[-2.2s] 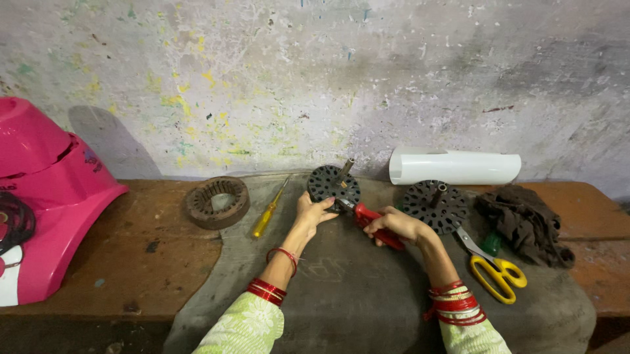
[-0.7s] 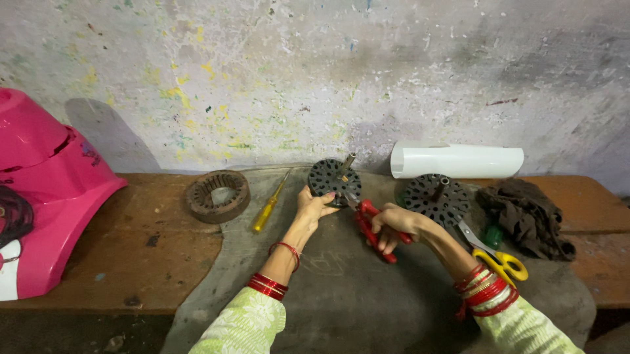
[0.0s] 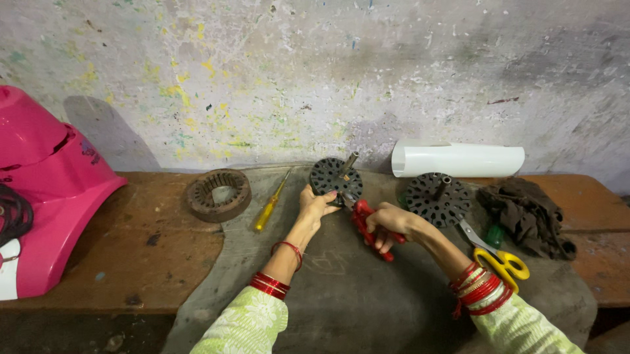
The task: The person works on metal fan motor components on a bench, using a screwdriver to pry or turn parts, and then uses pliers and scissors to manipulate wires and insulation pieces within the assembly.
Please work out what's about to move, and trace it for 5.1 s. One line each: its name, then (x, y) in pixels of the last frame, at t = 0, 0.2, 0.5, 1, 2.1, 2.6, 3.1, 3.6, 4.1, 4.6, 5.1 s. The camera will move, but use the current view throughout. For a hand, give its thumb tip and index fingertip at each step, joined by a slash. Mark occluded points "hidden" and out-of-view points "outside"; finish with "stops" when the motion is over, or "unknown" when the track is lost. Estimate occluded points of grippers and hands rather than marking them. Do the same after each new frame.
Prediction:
dark slotted fan stator with steel shaft: (336, 181) (336, 181) (337, 181) (336, 180) (336, 181) (335, 185) (338, 202) (357, 210) (359, 219) stops
red-handled pliers: (367, 219) (365, 219) (363, 220) (363, 223) (365, 224) (377, 223) (409, 235) (418, 231) (417, 220) (409, 224) (409, 224)
left hand: (334, 193)/(327, 184) (335, 193)/(327, 183) (334, 193)/(328, 183) (334, 193)/(327, 183) (334, 193)/(329, 182) (334, 200)/(327, 187) (336, 220)/(328, 203) (355, 227)/(351, 212) (357, 233)/(350, 217) (340, 179)/(335, 171) (356, 197)/(348, 185)
right hand: (371, 227)/(370, 234) (367, 229)/(367, 234) (366, 232)/(363, 238) (370, 234)/(354, 233) (369, 234)/(356, 233) (376, 239)/(384, 237) (393, 246)/(407, 224) (397, 244)/(418, 221) (392, 242)/(412, 220) (395, 201)/(389, 181) (376, 205)/(368, 192)

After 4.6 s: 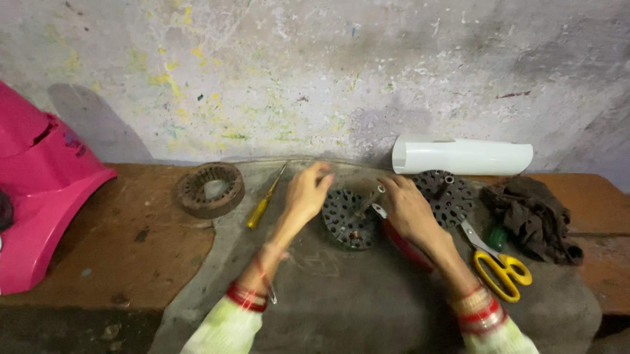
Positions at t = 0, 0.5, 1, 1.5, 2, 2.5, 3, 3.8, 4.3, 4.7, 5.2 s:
flat green plastic piece: hidden hidden hidden hidden hidden hidden hidden (419, 199) (409, 199) (401, 199) (390, 199)
left hand: (332, 175)/(327, 166) (349, 192)/(341, 180) (347, 193)/(342, 196) (340, 188)/(333, 192) (336, 184)/(330, 185) (320, 173)/(319, 179) (334, 176)/(330, 161) (336, 183)/(336, 177) (336, 184)/(335, 176) (353, 200)/(349, 190) (362, 216)/(353, 188)
right hand: (389, 198)/(383, 177) (370, 201)/(361, 187) (377, 185)/(376, 180) (367, 198)/(367, 193) (357, 236)/(355, 221) (390, 184)/(381, 179) (372, 195)/(366, 172) (435, 173)/(433, 169) (407, 204)/(413, 195) (407, 195)/(410, 192) (385, 203)/(383, 192)

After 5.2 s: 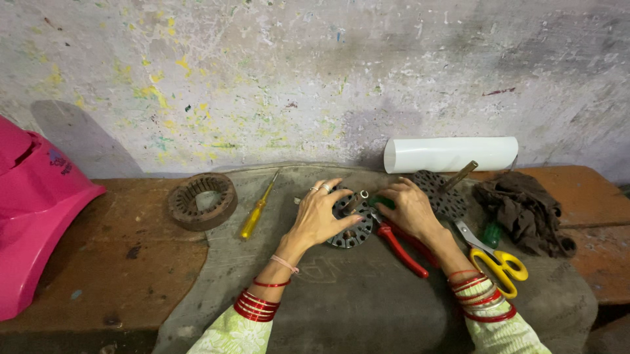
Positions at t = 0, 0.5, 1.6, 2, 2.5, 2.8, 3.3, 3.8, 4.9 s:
dark slotted fan stator with steel shaft: (348, 217) (342, 211) (331, 208) (327, 204) stops
red-handled pliers: (393, 237) (393, 237) (388, 206) (372, 217) (371, 224) (366, 224) (362, 224) (368, 226) (370, 226)
left hand: (359, 221)/(349, 193) (346, 201)/(336, 191) (333, 195)/(313, 190) (331, 193)/(310, 185) (323, 193)/(300, 183) (326, 194)/(305, 184) (327, 196)/(306, 184) stops
right hand: (381, 206)/(379, 195) (383, 204)/(384, 193) (398, 208)/(391, 196) (390, 237)/(375, 225) (382, 234)/(387, 236) (379, 234)/(382, 233) (376, 234)/(383, 236) (382, 247)/(385, 244) (390, 243)/(387, 242)

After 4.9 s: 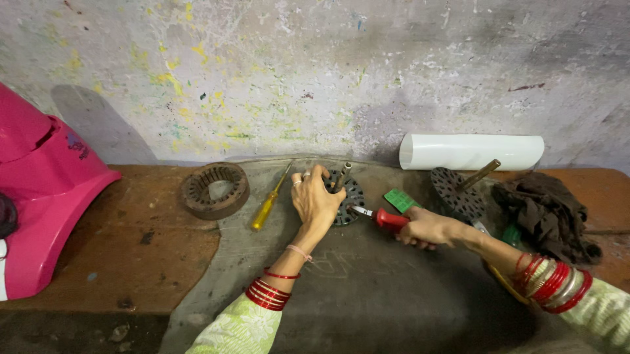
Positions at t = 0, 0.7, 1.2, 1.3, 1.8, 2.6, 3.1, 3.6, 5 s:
right hand: (405, 240)/(402, 238) (399, 236)/(411, 241) (391, 232)/(408, 241) (391, 233)/(411, 241) (388, 236)/(412, 241) (400, 245)/(401, 244) (411, 240)/(416, 242) (409, 238)/(403, 237) (396, 229)/(394, 246)

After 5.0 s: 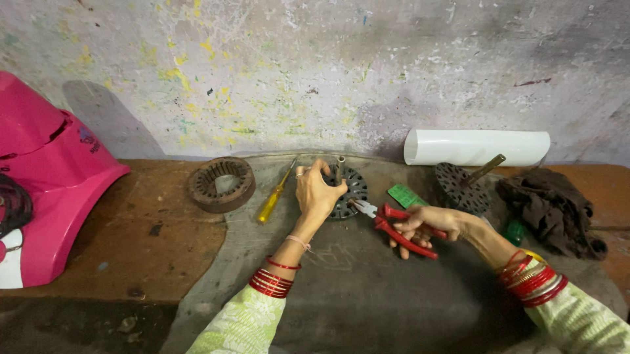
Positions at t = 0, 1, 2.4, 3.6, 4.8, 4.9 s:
right hand: (398, 226)/(396, 242) (397, 228)/(416, 236) (394, 232)/(413, 236) (398, 241)/(402, 243) (417, 229)/(411, 200) (417, 229)/(412, 205)

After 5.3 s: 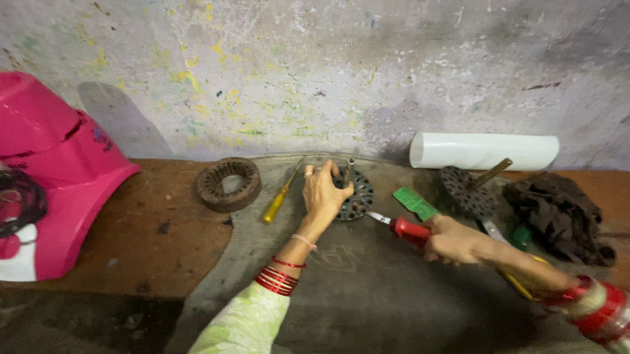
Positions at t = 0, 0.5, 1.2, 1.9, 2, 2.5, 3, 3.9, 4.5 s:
red-handled pliers: (408, 229) (420, 212) (395, 202) stops
right hand: (429, 249)/(434, 249) (418, 230)/(431, 221) (372, 215)/(367, 206) (367, 218)/(364, 207) (367, 219)/(364, 207) (369, 214)/(366, 206) (366, 216)/(366, 207) (359, 211)/(379, 182) (367, 203)/(373, 180)

